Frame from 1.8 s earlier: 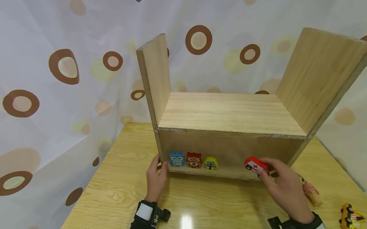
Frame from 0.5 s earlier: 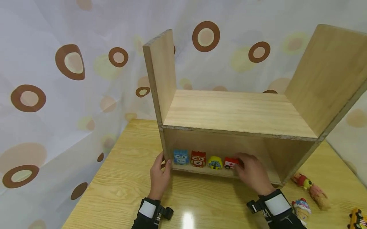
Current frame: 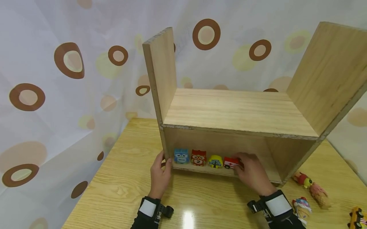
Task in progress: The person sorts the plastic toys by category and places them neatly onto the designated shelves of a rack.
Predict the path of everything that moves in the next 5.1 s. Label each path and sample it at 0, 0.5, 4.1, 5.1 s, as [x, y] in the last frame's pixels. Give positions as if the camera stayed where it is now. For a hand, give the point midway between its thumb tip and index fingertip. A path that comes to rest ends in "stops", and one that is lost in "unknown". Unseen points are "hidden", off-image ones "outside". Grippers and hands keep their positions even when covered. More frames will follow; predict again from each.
yellow toy tow truck: [358, 219] [358, 219] [357, 208] [279, 168]
right hand: [236, 159] [258, 167] [353, 202] [280, 167]

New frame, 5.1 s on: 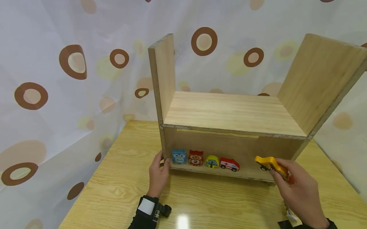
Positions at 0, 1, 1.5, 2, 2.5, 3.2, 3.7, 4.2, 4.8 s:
yellow toy tow truck: [272, 166] [250, 156] [252, 161] [252, 164] stops
right hand: [272, 165] [252, 154] [254, 159] [254, 161] [254, 161] [307, 160] [317, 169] [308, 180] [308, 187]

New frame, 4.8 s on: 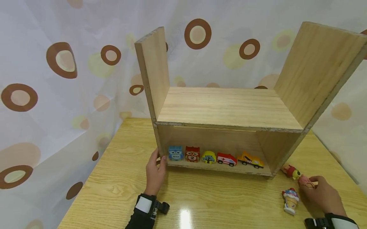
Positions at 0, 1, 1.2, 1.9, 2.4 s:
pink toy ice cream cone: [306, 183] [324, 160] [284, 155] [194, 109] [172, 101]
right hand: [306, 180] [322, 153] [289, 142] [200, 107] [178, 99]

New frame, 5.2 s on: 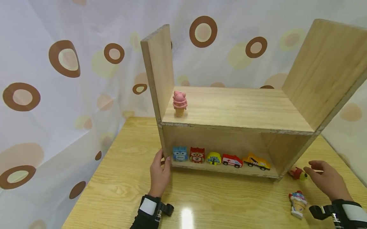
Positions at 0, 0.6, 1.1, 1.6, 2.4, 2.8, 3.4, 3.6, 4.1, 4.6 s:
red and yellow toy ice cream cone: [298, 174] [300, 172] [320, 174] [344, 163] [248, 112] [214, 102] [201, 103] stops
right hand: [307, 162] [295, 170] [320, 168] [341, 154] [251, 112] [216, 102] [203, 103] [203, 103] [203, 100] [231, 97]

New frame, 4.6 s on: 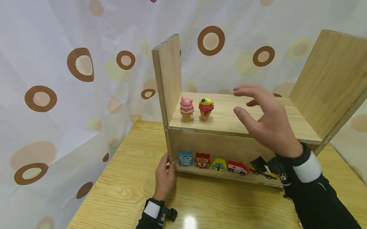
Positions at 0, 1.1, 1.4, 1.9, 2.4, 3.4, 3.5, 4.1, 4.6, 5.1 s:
blue and white toy sundae: [305, 215] [305, 215] [306, 215] [307, 213] [297, 212] [243, 158] [241, 146] [230, 106] [228, 108] [226, 108]
right hand: [237, 103] [302, 197] [302, 202] [301, 201] [289, 204] [243, 152] [241, 140] [231, 102] [228, 104] [226, 107]

